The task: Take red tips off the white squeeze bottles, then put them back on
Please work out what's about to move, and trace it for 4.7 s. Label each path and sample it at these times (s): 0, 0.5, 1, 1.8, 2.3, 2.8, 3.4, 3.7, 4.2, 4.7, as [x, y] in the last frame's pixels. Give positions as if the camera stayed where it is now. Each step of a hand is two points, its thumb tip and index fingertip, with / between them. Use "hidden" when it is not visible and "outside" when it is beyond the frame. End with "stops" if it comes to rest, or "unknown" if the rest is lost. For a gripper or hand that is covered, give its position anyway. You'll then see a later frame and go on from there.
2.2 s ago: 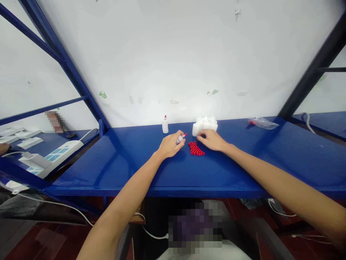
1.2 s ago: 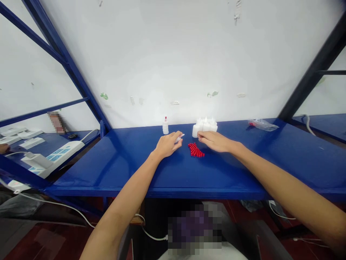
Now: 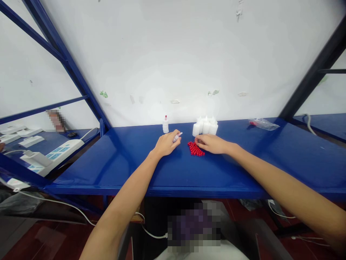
white squeeze bottle: [176, 137] [185, 140] [200, 137] [200, 136] [201, 136] [201, 136] hidden hidden hidden hidden
white squeeze bottle: hidden hidden [176, 138] [184, 143] [176, 136] [173, 135] [175, 136] [184, 139] [201, 136] hidden
red bottle tip: hidden hidden [180, 135] [190, 140] [195, 142] [199, 144] [195, 143] hidden hidden hidden
left hand: [180, 139]/[181, 136] [189, 144]/[187, 138] [179, 135]/[178, 139] [188, 143]/[187, 142] [179, 138]/[184, 133] [177, 136]/[177, 134] [179, 137]/[179, 136] [188, 142]/[187, 137] [178, 134]/[177, 140] [187, 140]/[188, 135]
right hand: [198, 145]/[198, 146] [192, 140]/[192, 140] [201, 135]/[206, 139] [191, 139]/[194, 145] [205, 123]/[212, 130] [199, 145]/[202, 147] [199, 145]/[197, 147] [193, 140]/[192, 142] [205, 128]/[206, 133] [194, 136]/[196, 137]

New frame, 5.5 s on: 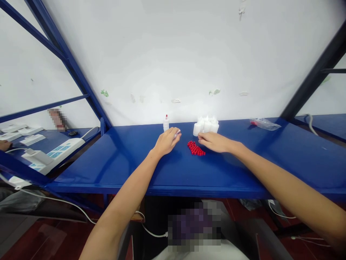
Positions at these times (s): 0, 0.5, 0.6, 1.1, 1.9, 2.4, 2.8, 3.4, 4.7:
white squeeze bottle: [176, 134] [176, 135] [176, 135] [188, 140] hidden hidden hidden hidden hidden
white squeeze bottle: hidden hidden hidden hidden [186, 138] [179, 135] [176, 134] [176, 135] [202, 133]
red bottle tip: hidden hidden hidden hidden [189, 134] [194, 139] [197, 141] [197, 142] hidden
left hand: [180, 135]/[180, 134] [179, 135]/[179, 136] [180, 135]/[179, 136] [193, 145]/[193, 134] [190, 140]/[189, 138] [183, 136]/[186, 134] [179, 134]/[180, 135] [180, 135]/[180, 136] [186, 137]/[185, 134]
right hand: [199, 141]/[204, 143] [198, 145]/[199, 146] [197, 144]/[197, 146] [191, 139]/[193, 143] [194, 136]/[196, 136] [197, 134]/[202, 141] [198, 143]/[198, 144] [200, 145]/[199, 146] [203, 126]/[207, 132]

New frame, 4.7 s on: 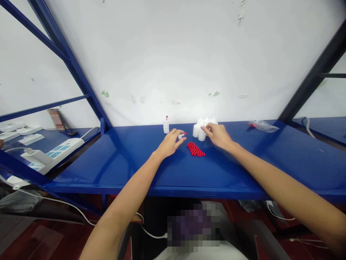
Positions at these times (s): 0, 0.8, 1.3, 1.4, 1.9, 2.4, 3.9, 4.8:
white squeeze bottle: [180, 136] [180, 136] [178, 136] [178, 137] [178, 136] [186, 138] [202, 134] hidden
red bottle tip: [185, 134] [192, 140] [197, 144] [197, 144] [196, 143] hidden hidden hidden
left hand: [186, 138]/[185, 135] [184, 138]/[185, 134] [183, 137]/[182, 135] [183, 137]/[182, 135] [183, 138]/[183, 136] [191, 143]/[190, 135] [170, 124]/[167, 118] [191, 143]/[190, 144]
right hand: [203, 127]/[207, 133] [198, 135]/[203, 142] [198, 145]/[198, 146] [199, 146]/[197, 146] [198, 145]/[198, 146] [194, 139]/[194, 142] [204, 124]/[205, 129] [193, 140]/[195, 143]

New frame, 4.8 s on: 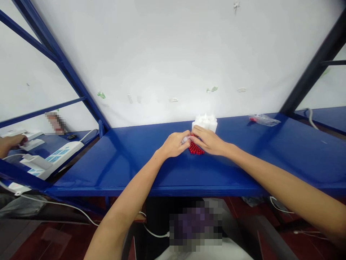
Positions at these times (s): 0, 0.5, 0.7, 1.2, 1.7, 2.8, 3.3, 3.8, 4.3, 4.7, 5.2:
white squeeze bottle: [185, 140] [169, 131] [169, 132] [170, 133] [170, 134] [206, 136] hidden hidden hidden hidden hidden
white squeeze bottle: hidden hidden hidden hidden hidden [173, 133] [185, 140] [170, 132] [171, 133] [173, 134] [181, 137]
red bottle tip: [190, 137] [197, 141] [199, 142] [195, 141] [193, 140] hidden hidden hidden hidden hidden hidden
red bottle tip: hidden hidden hidden hidden hidden [176, 130] [186, 133] [195, 136] [192, 138] [193, 136] [192, 140]
left hand: [190, 141]/[189, 142] [173, 130]/[174, 129] [172, 132]/[174, 131] [174, 133]/[174, 134] [174, 133]/[174, 134] [175, 133]/[177, 133] [187, 141]/[190, 138] [172, 131]/[174, 132] [174, 132]/[176, 134] [177, 133]/[178, 133] [184, 138]/[185, 136]
right hand: [191, 138]/[194, 141] [199, 138]/[203, 143] [200, 143]/[203, 145] [197, 141]/[196, 142] [195, 141]/[194, 143] [203, 130]/[209, 134] [192, 134]/[196, 141] [197, 139]/[196, 139] [195, 139]/[193, 140] [196, 137]/[193, 138] [197, 140]/[193, 142]

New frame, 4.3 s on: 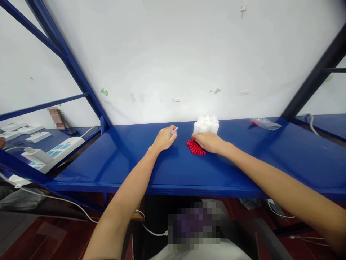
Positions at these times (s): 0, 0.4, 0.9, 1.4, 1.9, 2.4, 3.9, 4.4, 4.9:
white squeeze bottle: [172, 132] [175, 133] [182, 137] [193, 132] [208, 136] [210, 136] hidden hidden hidden
white squeeze bottle: hidden hidden hidden hidden hidden [179, 136] [170, 131] [175, 133] [187, 138]
red bottle tip: hidden hidden hidden hidden [176, 130] [184, 133] [194, 140] [194, 140] hidden
left hand: [175, 132]/[177, 134] [178, 133]/[179, 133] [186, 138]/[186, 136] [192, 140]/[191, 130] [174, 130]/[175, 138] [183, 134]/[184, 137] [170, 127]/[173, 134] [180, 131]/[181, 133] [190, 138]/[191, 139]
right hand: [196, 139]/[194, 141] [197, 137]/[194, 139] [198, 141]/[194, 143] [197, 129]/[198, 133] [207, 129]/[213, 136] [203, 128]/[208, 133] [197, 140]/[194, 142] [195, 140]/[194, 142] [192, 138]/[192, 141]

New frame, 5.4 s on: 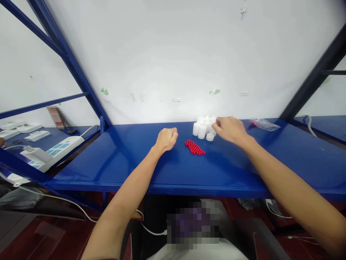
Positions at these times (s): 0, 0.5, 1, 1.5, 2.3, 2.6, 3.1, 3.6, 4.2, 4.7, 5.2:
white squeeze bottle: hidden [186, 136] [177, 130] [174, 131] [177, 132] [188, 133] [210, 133] hidden hidden hidden hidden
white squeeze bottle: hidden hidden hidden hidden hidden hidden [176, 132] [186, 138] [172, 131] [177, 133] [201, 125]
red bottle tip: [177, 134] [191, 132] [197, 132] [193, 136] hidden hidden hidden hidden hidden hidden hidden
red bottle tip: hidden hidden hidden hidden hidden hidden [180, 129] [190, 135] [195, 135] [192, 139] hidden
left hand: [176, 131]/[176, 139] [191, 138]/[192, 134] [181, 131]/[183, 128] [177, 130]/[178, 130] [183, 133]/[182, 130] [192, 140]/[191, 130] [179, 132]/[181, 131] [190, 139]/[190, 140] [175, 130]/[175, 130] [180, 133]/[182, 132] [190, 132]/[188, 130]
right hand: [216, 124]/[218, 129] [196, 134]/[196, 134] [197, 134]/[199, 139] [199, 140]/[195, 140] [194, 134]/[190, 135] [193, 132]/[193, 135] [213, 125]/[217, 129] [191, 136]/[191, 139] [195, 138]/[194, 138] [196, 139]/[191, 140] [202, 125]/[205, 132]

